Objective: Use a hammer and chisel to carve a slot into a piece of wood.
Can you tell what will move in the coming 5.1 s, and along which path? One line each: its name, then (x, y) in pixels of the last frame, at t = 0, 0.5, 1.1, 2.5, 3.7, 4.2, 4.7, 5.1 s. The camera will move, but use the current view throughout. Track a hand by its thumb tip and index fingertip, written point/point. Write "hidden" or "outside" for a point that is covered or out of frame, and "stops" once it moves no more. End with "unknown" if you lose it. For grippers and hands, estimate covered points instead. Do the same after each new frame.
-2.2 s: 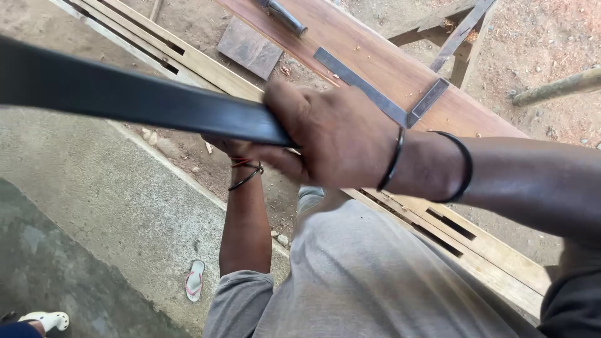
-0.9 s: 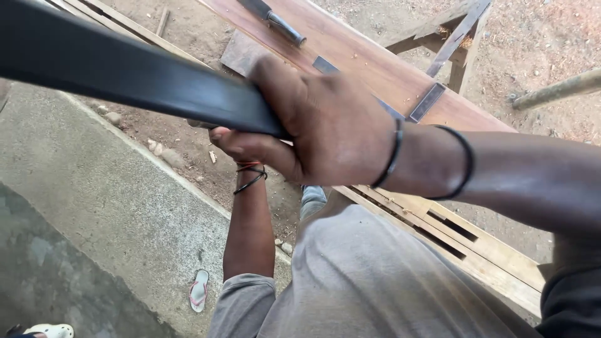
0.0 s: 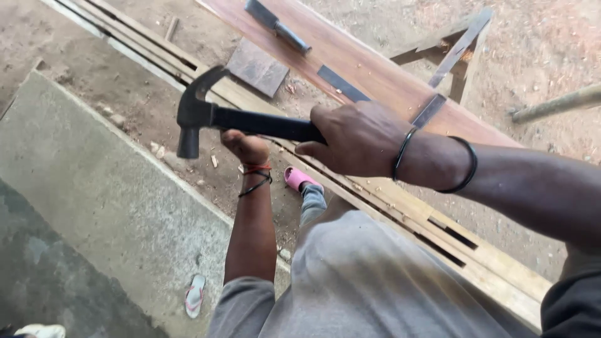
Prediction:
black-handled claw hammer: (272, 126) (274, 117) (341, 102) (357, 165) (363, 165) (348, 135) (278, 143) (281, 144)
narrow chisel with metal-ringed handle: (231, 134) (233, 127) (261, 155) (207, 133) (244, 144) (242, 137) (246, 149) (248, 149)
left hand: (228, 129)/(238, 119) (227, 126)/(239, 116) (265, 162)/(268, 141) (175, 130)/(212, 126) (240, 155)/(255, 133) (239, 150)/(253, 130) (242, 144)/(251, 134) (247, 144)/(258, 136)
right hand: (303, 151)/(329, 134) (302, 144)/(329, 125) (357, 150)/(376, 144) (372, 188)/(394, 182) (377, 187)/(399, 182) (366, 163)/(382, 158) (307, 168)/(338, 150) (303, 169)/(331, 148)

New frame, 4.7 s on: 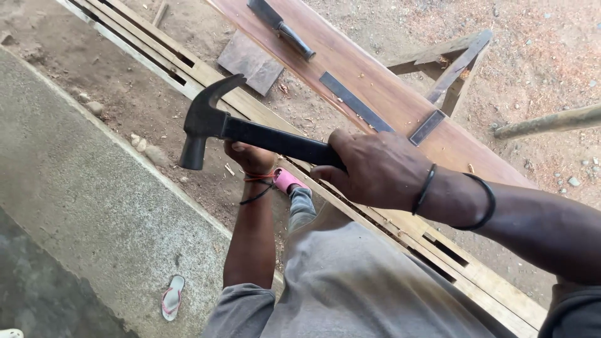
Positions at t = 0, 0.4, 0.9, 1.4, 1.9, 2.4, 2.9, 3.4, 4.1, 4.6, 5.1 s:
black-handled claw hammer: (286, 144) (289, 145) (300, 139) (360, 158) (365, 188) (362, 186) (361, 187) (349, 141) (283, 152) (313, 160) (381, 188)
narrow chisel with metal-ringed handle: (242, 146) (244, 145) (253, 146) (213, 106) (218, 122) (216, 127) (235, 137) (242, 142) (255, 154) (263, 161) (219, 126)
left hand: (240, 140)/(248, 130) (245, 140)/(255, 133) (251, 154)/(264, 145) (190, 107)/(222, 106) (181, 115)/(213, 116) (198, 131)/(224, 120) (227, 144)/(240, 129) (253, 145)/(257, 135) (255, 143)/(260, 130) (267, 154)/(270, 147) (189, 117)/(218, 119)
right hand: (314, 172)/(347, 156) (311, 173)/(339, 154) (331, 175)/(358, 161) (376, 188)/(393, 186) (378, 211)/(396, 205) (374, 210)/(393, 206) (373, 211)/(391, 208) (373, 189)/(386, 174) (333, 203)/(350, 170) (340, 191)/(363, 180) (395, 213)/(410, 210)

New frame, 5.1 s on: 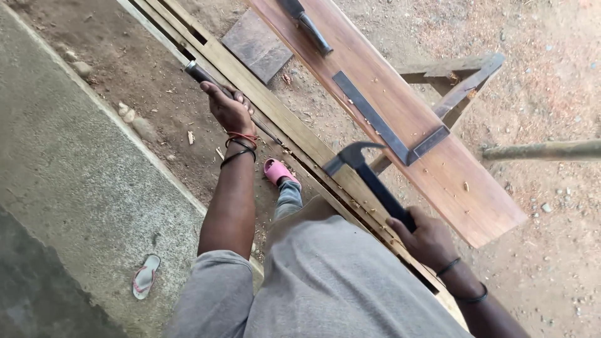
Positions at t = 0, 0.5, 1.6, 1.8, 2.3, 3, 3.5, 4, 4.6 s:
black-handled claw hammer: (380, 192) (379, 197) (378, 200) (378, 200) (380, 200) (380, 203) (375, 212) (383, 221) (381, 228)
narrow chisel with metal-ringed handle: (228, 98) (242, 99) (240, 104) (239, 96) (250, 111) (264, 171) (257, 176) (393, 111) (400, 99)
left hand: (199, 81)/(229, 90) (214, 83)/(240, 92) (230, 91)/(227, 94) (230, 80)/(233, 81) (243, 103)/(248, 107) (284, 166)/(291, 144) (270, 175)/(275, 166) (382, 133)/(390, 133) (385, 122)/(403, 112)
right hand: (390, 220)/(404, 219) (386, 223)/(401, 225) (382, 227)/(399, 229) (383, 228)/(400, 229) (385, 228)/(403, 230) (383, 228)/(398, 228) (380, 235)/(397, 234) (384, 245)/(407, 218) (380, 249)/(400, 224)

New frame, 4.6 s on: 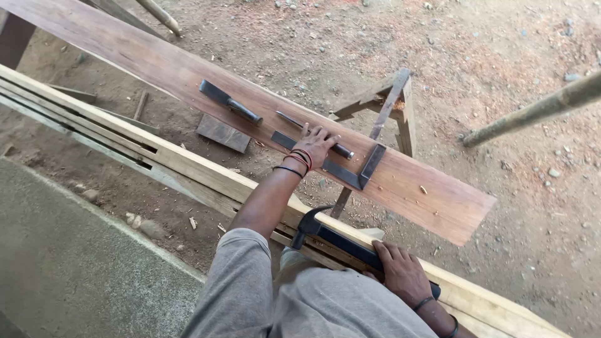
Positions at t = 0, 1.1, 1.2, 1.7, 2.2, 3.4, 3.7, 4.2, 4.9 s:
black-handled claw hammer: (359, 252) (376, 202) (377, 198) (359, 232) (352, 245) (405, 251) (405, 252) (404, 255) (402, 258)
narrow chisel with metal-ringed handle: (316, 135) (271, 155) stops
left hand: (325, 153)/(337, 138) (294, 283)/(300, 277) (273, 270)/(274, 266) (252, 247)/(247, 234) (254, 221)/(237, 196) (173, 187)/(139, 187) (196, 172)/(152, 174) (194, 171)/(152, 171) (193, 164)/(153, 166)
right hand: (366, 273)/(376, 240) (379, 234)/(391, 224) (380, 226)/(395, 220) (368, 265)/(376, 260) (368, 270)/(377, 258) (419, 273)/(431, 262) unknown

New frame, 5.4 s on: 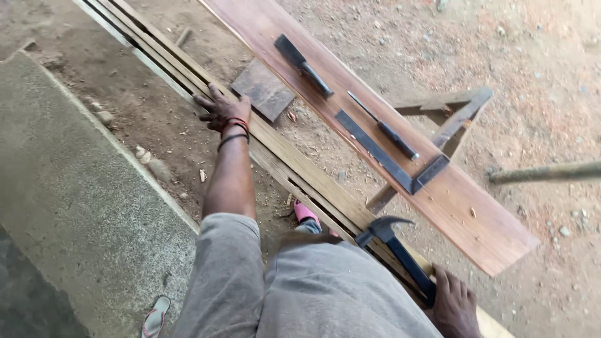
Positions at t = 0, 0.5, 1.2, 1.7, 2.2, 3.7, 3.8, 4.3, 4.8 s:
black-handled claw hammer: (411, 268) (431, 282) hidden hidden (444, 246) (420, 241) (417, 236) stops
wide chisel with wooden handle: (304, 67) (304, 67) (329, 79) (318, 87) (245, 155) (328, 166) (336, 158) (392, 169) (403, 178)
left hand: (244, 98)/(209, 84) (270, 111)/(235, 88) (346, 90)/(348, 82) (343, 96)/(347, 90) (272, 146)/(268, 137) (338, 176)/(322, 167) (340, 174)/(329, 166) (368, 186)/(368, 179) (381, 197)/(371, 193)
right hand: (414, 298)/(438, 263) (446, 302)/(459, 282) unknown

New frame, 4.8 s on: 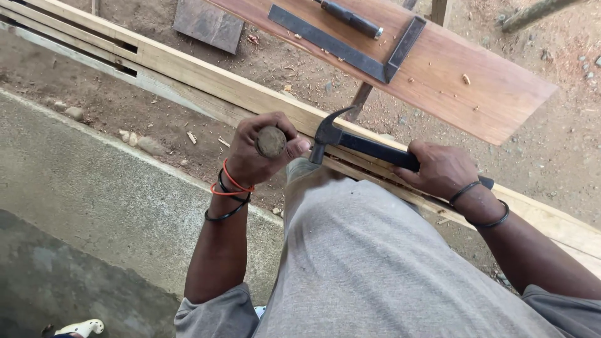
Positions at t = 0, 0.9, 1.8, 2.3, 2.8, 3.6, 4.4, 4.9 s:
wide chisel with wooden handle: (270, 141) (273, 97) (270, 129) (261, 123) (256, 119) (251, 117) (248, 119) (254, 127)
left hand: (307, 146)/(295, 146) (302, 91)/(293, 99) (303, 122)/(291, 132) (295, 116)/(283, 125) (290, 113)/(280, 121) (286, 114)/(276, 120) (281, 115)/(271, 117) (290, 121)/(276, 130)

